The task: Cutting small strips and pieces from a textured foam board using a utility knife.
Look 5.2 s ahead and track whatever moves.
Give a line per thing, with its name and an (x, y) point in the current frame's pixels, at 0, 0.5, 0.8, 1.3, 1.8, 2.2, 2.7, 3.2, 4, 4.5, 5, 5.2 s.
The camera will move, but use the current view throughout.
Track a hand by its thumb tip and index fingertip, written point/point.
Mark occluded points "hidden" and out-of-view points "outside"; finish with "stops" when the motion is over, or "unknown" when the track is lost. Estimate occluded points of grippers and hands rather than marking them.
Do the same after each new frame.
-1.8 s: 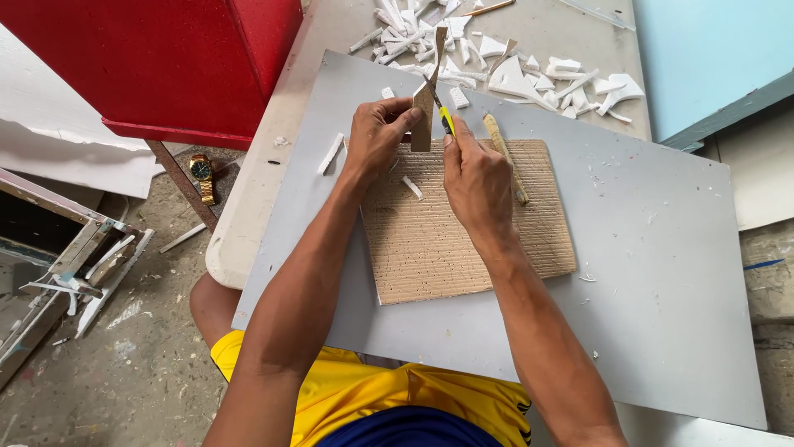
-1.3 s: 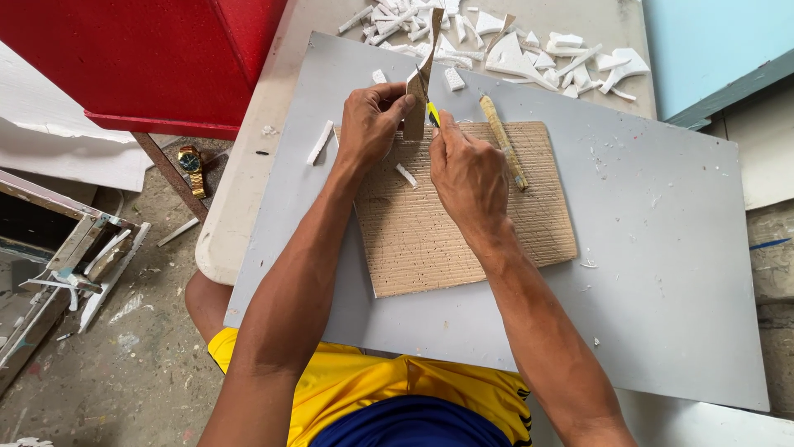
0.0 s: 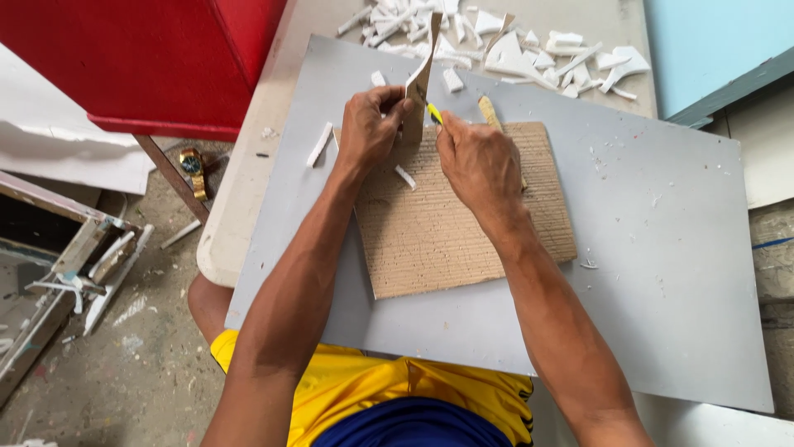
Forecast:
yellow utility knife: (437, 115) (440, 116) (444, 121) (450, 122) (450, 127) (450, 132) (441, 124) (445, 129) (443, 141) (437, 136) (430, 130) (426, 134)
brown-faced foam piece: (414, 109) (416, 104) (417, 105) (429, 109) (426, 111) (424, 114) (420, 109) (421, 108) (420, 106) (418, 104) (413, 96) (407, 93)
left hand: (411, 99)/(415, 98) (412, 100)/(414, 98) (416, 99)/(417, 100) (432, 116)/(427, 113) (424, 116)/(426, 114) (423, 117)/(423, 111) (421, 114)/(419, 103) (428, 116)/(425, 107) (420, 115)/(420, 112) (418, 111)/(414, 109) (420, 104)/(411, 105) (413, 96)/(404, 99)
right hand: (443, 130)/(441, 121) (447, 136)/(439, 121) (455, 143)/(445, 125) (461, 140)/(451, 126) (460, 145)/(454, 129) (455, 153)/(453, 149) (451, 143)/(445, 124) (454, 151)/(445, 130) (453, 164)/(446, 147) (443, 159)/(442, 141) (434, 151)/(435, 136) (432, 155)/(431, 138)

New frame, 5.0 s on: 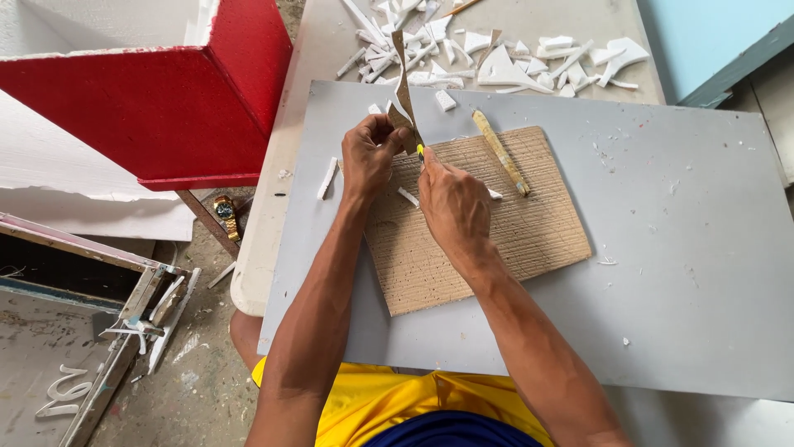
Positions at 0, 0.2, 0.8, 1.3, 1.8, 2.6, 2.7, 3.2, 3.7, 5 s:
yellow utility knife: (421, 151) (417, 155) (418, 151) (417, 151) (470, 127) (455, 133) (446, 136) (437, 138) (434, 139) (427, 144)
left hand: (410, 129)/(402, 131) (402, 123)/(395, 127) (402, 120)/(394, 122) (399, 116)/(391, 114) (390, 110)/(373, 110) (413, 122)/(411, 117) stops
right hand: (427, 170)/(427, 156) (424, 174)/(423, 158) (425, 168)/(422, 153) (424, 170)/(421, 155) (475, 142)/(466, 140) (461, 149)/(464, 129) (454, 153)/(451, 130) (446, 155)/(441, 132) (444, 158)/(437, 137) (436, 161)/(433, 145)

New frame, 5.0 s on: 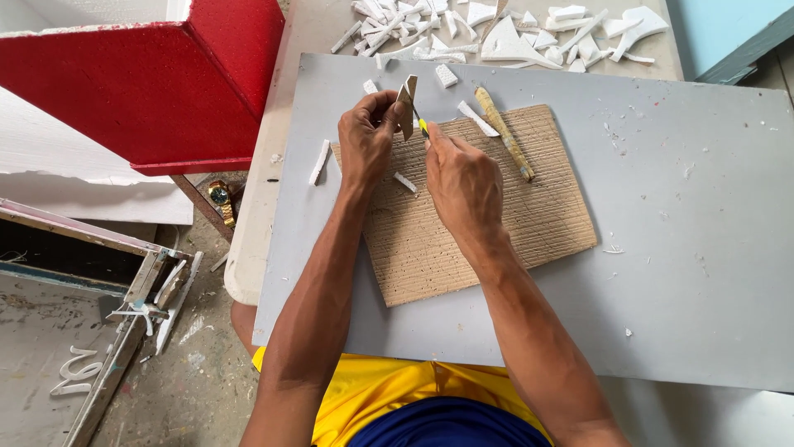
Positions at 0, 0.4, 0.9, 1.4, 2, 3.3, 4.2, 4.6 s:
yellow utility knife: (424, 128) (426, 126) (427, 122) (427, 120) (415, 137) (418, 140) (426, 174) (426, 174)
tape-wrapped blade tool: (505, 133) (505, 133) (505, 133) (505, 133) (505, 133) (505, 133) (493, 124) (491, 124)
brown-faced foam piece: (406, 108) (404, 107) (406, 103) (409, 105) (405, 103) (405, 100) (392, 95) (409, 113)
left hand: (403, 102)/(403, 98) (404, 102)/(401, 94) (415, 108)/(405, 90) (413, 107)/(403, 92) (406, 106)/(401, 92) (409, 104)/(403, 86) (394, 100)/(391, 77) (408, 109)/(403, 104)
right hand: (434, 146)/(430, 129) (432, 146)/(431, 128) (435, 141)/(433, 125) (436, 143)/(433, 126) (435, 151)/(429, 135) (432, 154)/(438, 131) (491, 136)/(512, 113) (488, 136)/(506, 123)

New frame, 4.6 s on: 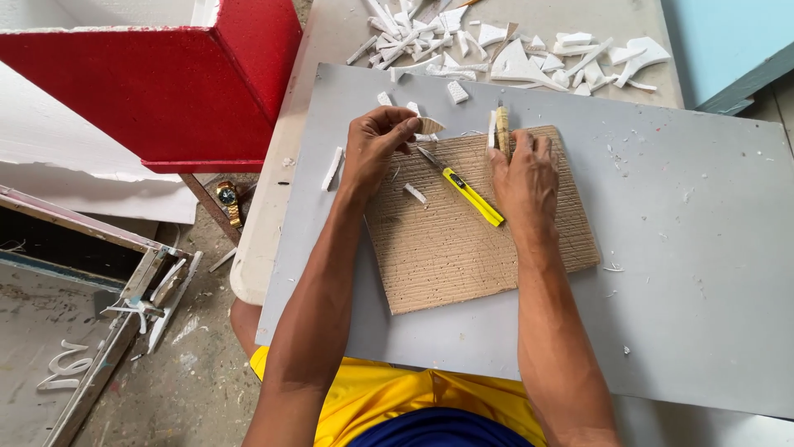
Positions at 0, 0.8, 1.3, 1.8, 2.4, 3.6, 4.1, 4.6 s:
tape-wrapped blade tool: (504, 139) (461, 122) (475, 129) (450, 144) (443, 148) stops
right hand: (496, 151)/(514, 140) (431, 140)/(439, 139) (481, 135)/(464, 132) (458, 148)/(454, 136) (448, 153)/(447, 138) (443, 162)/(448, 135) (440, 164)/(446, 137) (444, 166)/(448, 143)

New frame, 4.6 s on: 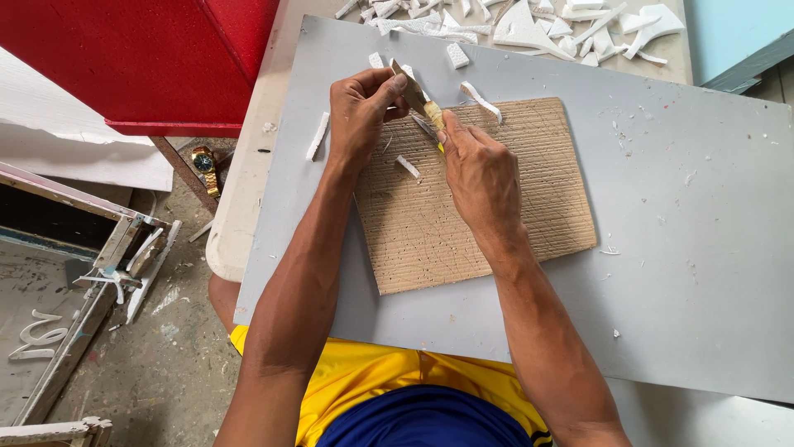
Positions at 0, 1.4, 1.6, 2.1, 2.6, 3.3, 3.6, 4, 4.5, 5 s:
tape-wrapped blade tool: (438, 119) (428, 111) (424, 110) (423, 109) (423, 110) (423, 111) (423, 113) (424, 112) (425, 116) (429, 120)
left hand: (405, 77)/(411, 87) (392, 72)/(399, 76) (391, 72)/(400, 73) (391, 72)/(400, 72) (390, 72)/(400, 73) (392, 73)/(403, 79) (391, 72)/(402, 85) (391, 71)/(401, 82) (391, 71)/(400, 76) (387, 69)/(397, 72)

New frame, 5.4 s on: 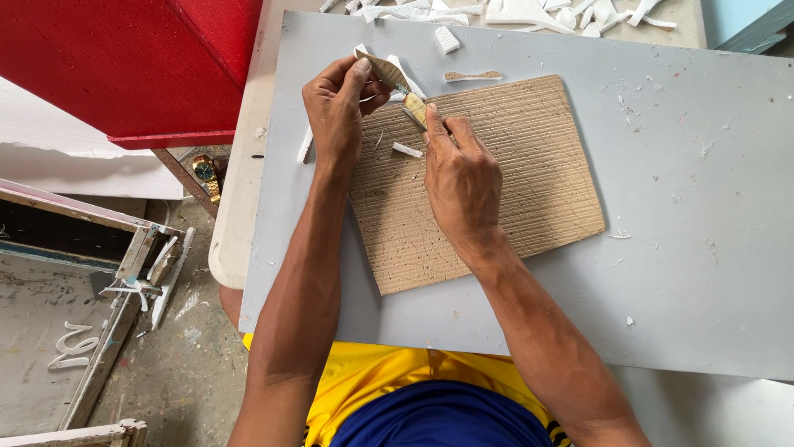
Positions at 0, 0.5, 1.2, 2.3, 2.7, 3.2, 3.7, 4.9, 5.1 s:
tape-wrapped blade tool: (419, 114) (440, 118) (436, 117) (471, 98) (441, 91) (482, 81) (445, 97) (425, 103) (424, 104)
brown-faced foam piece: (385, 72) (384, 72) (389, 78) (400, 78) (418, 89) (409, 84) (386, 72) stops
left hand: (366, 61)/(378, 66) (365, 61)/(378, 64) (371, 65)/(382, 67) (385, 68)/(392, 73) (414, 72)/(415, 82) (395, 70)/(398, 67) (367, 56)/(373, 52) stops
right hand: (429, 139)/(432, 107) (444, 135)/(450, 109) (444, 134)/(445, 108) (456, 114)/(474, 93) (425, 112)/(440, 103) (468, 100)/(473, 89) (453, 117)/(452, 97) (431, 129)/(436, 96) (430, 129)/(435, 96)

